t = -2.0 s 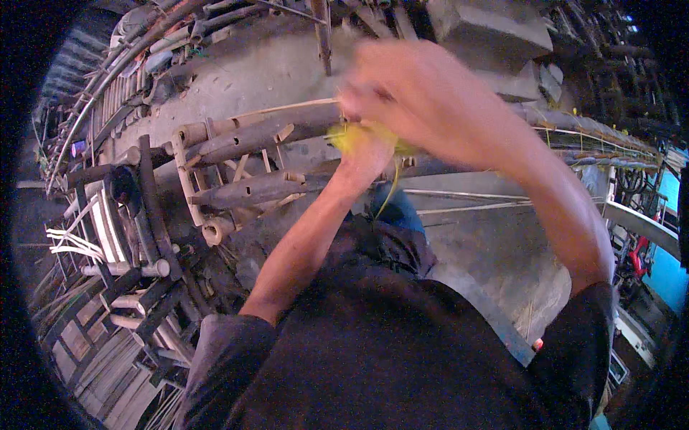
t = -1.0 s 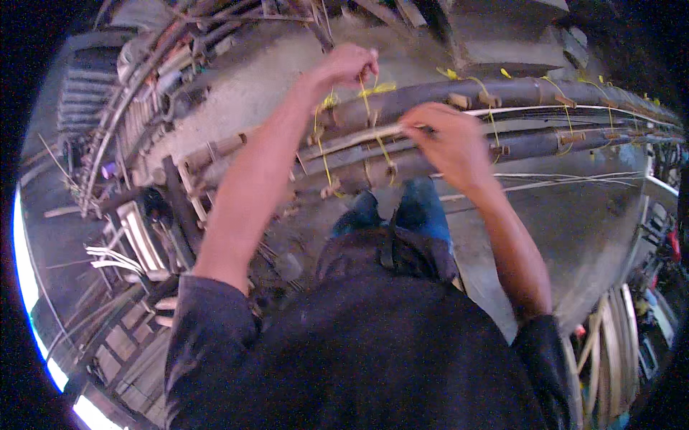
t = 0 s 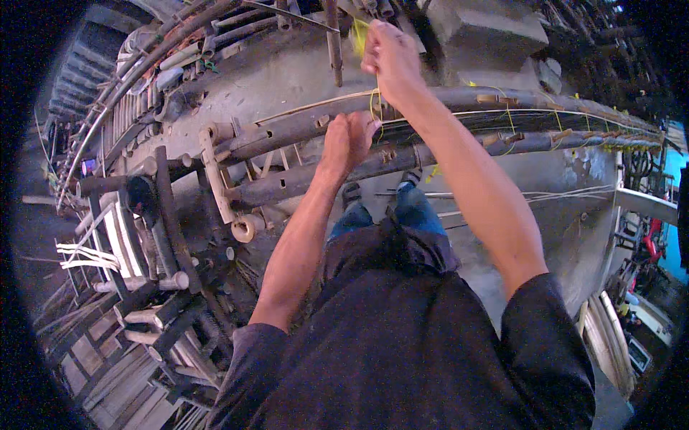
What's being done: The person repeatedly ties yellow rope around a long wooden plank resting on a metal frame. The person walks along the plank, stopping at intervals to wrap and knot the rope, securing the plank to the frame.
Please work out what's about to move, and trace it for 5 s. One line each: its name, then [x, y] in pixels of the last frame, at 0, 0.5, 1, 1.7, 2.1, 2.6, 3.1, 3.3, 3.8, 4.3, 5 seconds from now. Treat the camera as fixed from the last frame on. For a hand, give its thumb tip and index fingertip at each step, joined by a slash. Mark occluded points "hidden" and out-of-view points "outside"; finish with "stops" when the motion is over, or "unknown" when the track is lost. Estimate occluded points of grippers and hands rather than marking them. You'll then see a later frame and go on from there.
long thin bamboo strip: hidden hidden hidden [478, 212] [478, 212] [494, 217] [527, 224] [573, 225] [626, 212] [599, 153] [549, 92]
yellow twine bundle: [293, 123] [326, 214] hidden hidden hidden hidden hidden hidden hidden hidden hidden
yellow twine bundle: [360, 38] [377, 52] [411, 84] hidden hidden hidden hidden hidden hidden hidden hidden
left hand: [378, 125]/[366, 130] [382, 69]/[372, 75] [564, 67]/[553, 59] [592, 165]/[591, 166] [606, 164]/[608, 158] [593, 163]/[592, 158] [602, 166]/[601, 161] [596, 170]/[597, 163] [576, 216]/[574, 214] [556, 158]/[547, 156] [438, 125]/[427, 127]
right hand: [357, 38]/[362, 54] [363, 212]/[369, 210] [489, 271]/[490, 269] [451, 252]/[448, 252] [498, 206]/[494, 207] [506, 201]/[504, 203] [526, 217]/[524, 219] [578, 227]/[576, 227] [675, 205]/[674, 200] [616, 147]/[621, 152] [509, 234]/[505, 240]

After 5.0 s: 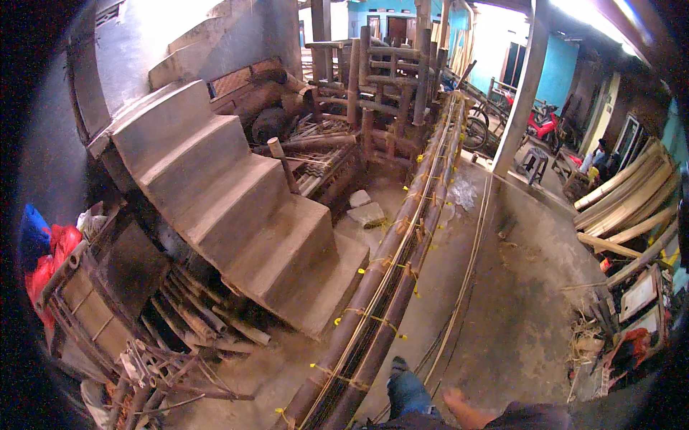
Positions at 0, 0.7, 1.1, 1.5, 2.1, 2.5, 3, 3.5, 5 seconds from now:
long thin bamboo strip: [409, 234] [409, 234] [409, 234] [409, 234] [409, 234] [446, 110] [459, 87] [462, 95] [452, 103]
left hand: outside [458, 241]/[452, 244] [487, 185]/[484, 186] [512, 124]/[513, 124] [453, 106]/[453, 108] [446, 108]/[445, 109] [473, 81]/[468, 78] [460, 91]/[460, 96] [454, 103]/[453, 103]
right hand: [441, 390]/[445, 394] [458, 240]/[456, 243] [493, 276]/[495, 281] [499, 249]/[499, 255] [476, 139]/[475, 140] [458, 105]/[457, 105] [465, 79]/[463, 80] [462, 80]/[462, 82] [436, 101]/[435, 103]

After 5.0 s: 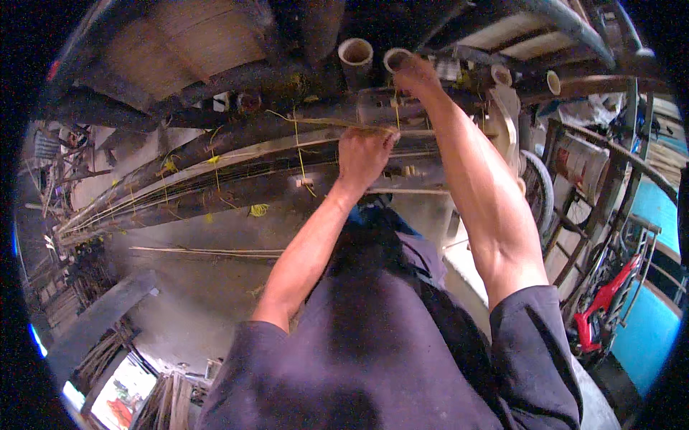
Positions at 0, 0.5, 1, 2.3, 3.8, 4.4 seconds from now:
long thin bamboo strip: [248, 154] [212, 171] stops
yellow twine bundle: hidden [322, 225] [397, 198] [397, 198] [397, 198] hidden
left hand: [395, 138]/[392, 133] [415, 57]/[415, 76] [296, 102]/[288, 91] [466, 134]/[458, 133] [294, 87]/[295, 85] [322, 141]/[317, 141]
right hand: [391, 66]/[400, 66] [357, 219]/[362, 216] [449, 246]/[456, 232] [444, 50]/[442, 47] [322, 211]/[323, 206] [306, 58]/[306, 65]

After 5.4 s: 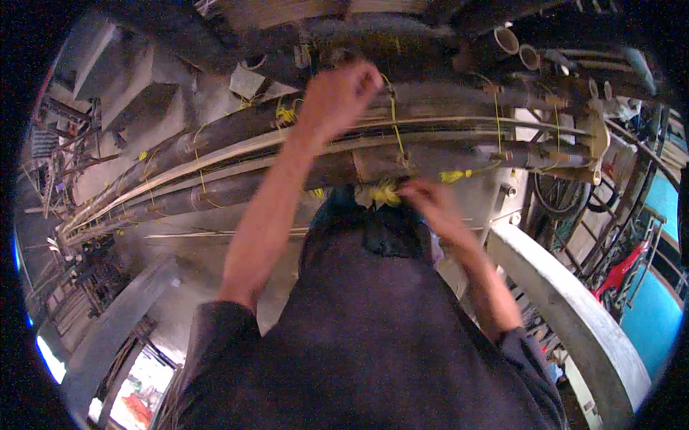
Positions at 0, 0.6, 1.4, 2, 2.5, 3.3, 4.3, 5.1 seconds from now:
yellow twine bundle: [318, 193] [359, 141] [290, 120] hidden hidden hidden hidden hidden
yellow twine bundle: hidden hidden hidden [230, 110] [254, 206] hidden [291, 203] [291, 203]
left hand: [381, 83]/[372, 77] [361, 137]/[359, 133] [268, 80]/[272, 77] [291, 139]/[285, 139] [270, 95]/[287, 112] unknown
right hand: [404, 189]/[400, 186] [356, 150]/[355, 143] [390, 223]/[389, 196] [244, 65]/[256, 54] [262, 219]/[269, 214] [205, 356]/[174, 334] [231, 221]/[234, 215] [197, 233]/[205, 232]

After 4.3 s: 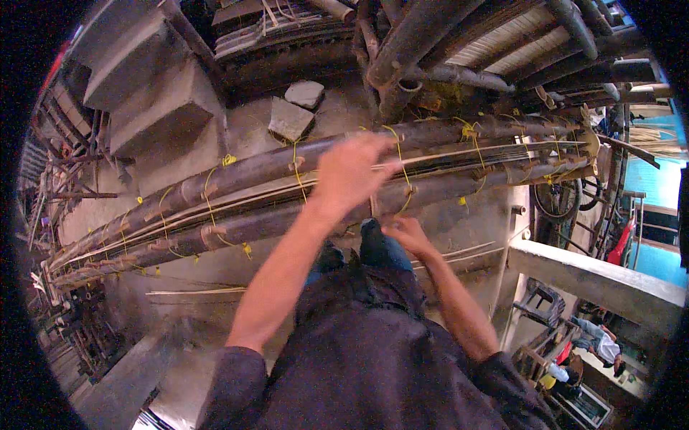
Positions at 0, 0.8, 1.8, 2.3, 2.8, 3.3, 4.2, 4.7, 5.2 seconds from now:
yellow twine bundle: hidden hidden [296, 242] [269, 77] [336, 57] hidden hidden hidden hidden
yellow twine bundle: hidden hidden hidden hidden hidden [248, 273] [228, 156] [215, 165] [215, 165]
left hand: [388, 163]/[381, 148] [388, 170]/[383, 170] [299, 181]/[295, 180] [304, 186]/[299, 189] [291, 113]/[293, 127] [208, 199]/[209, 198] [203, 163]/[211, 177] [145, 172]/[158, 172] [127, 215]/[142, 225]
right hand: [395, 226]/[394, 221] [376, 233]/[379, 234] [328, 216]/[326, 212] [289, 145]/[298, 159] [296, 272]/[293, 265] [227, 249]/[231, 250] [206, 275]/[203, 267] [196, 282]/[196, 271] [143, 172]/[152, 172]

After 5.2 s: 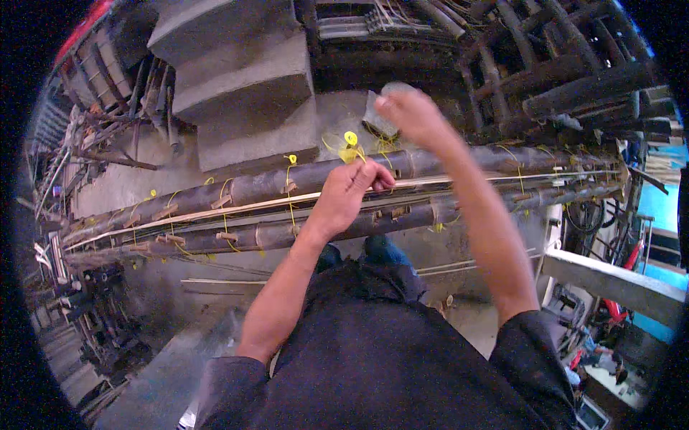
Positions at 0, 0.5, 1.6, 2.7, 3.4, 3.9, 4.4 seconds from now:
yellow twine bundle: [350, 145] [390, 95] hidden hidden hidden hidden hidden
yellow twine bundle: hidden [346, 257] [356, 245] [356, 245] hidden hidden hidden
yellow twine bundle: hidden hidden [301, 253] [301, 253] [309, 273] [244, 165] [314, 139]
yellow twine bundle: hidden hidden [289, 160] [289, 160] [289, 160] [293, 233] [301, 295]
left hand: [379, 164]/[384, 183] [398, 114]/[382, 129] [246, 161]/[256, 157] [210, 210]/[221, 204] [287, 206]/[289, 196] [299, 203]/[293, 204] [305, 139]/[305, 149]
right hand: [375, 120]/[378, 125] [357, 262]/[361, 259] [402, 189]/[399, 181] [420, 189]/[422, 182] [303, 251]/[304, 248] [270, 170]/[268, 150] [296, 280]/[284, 268]

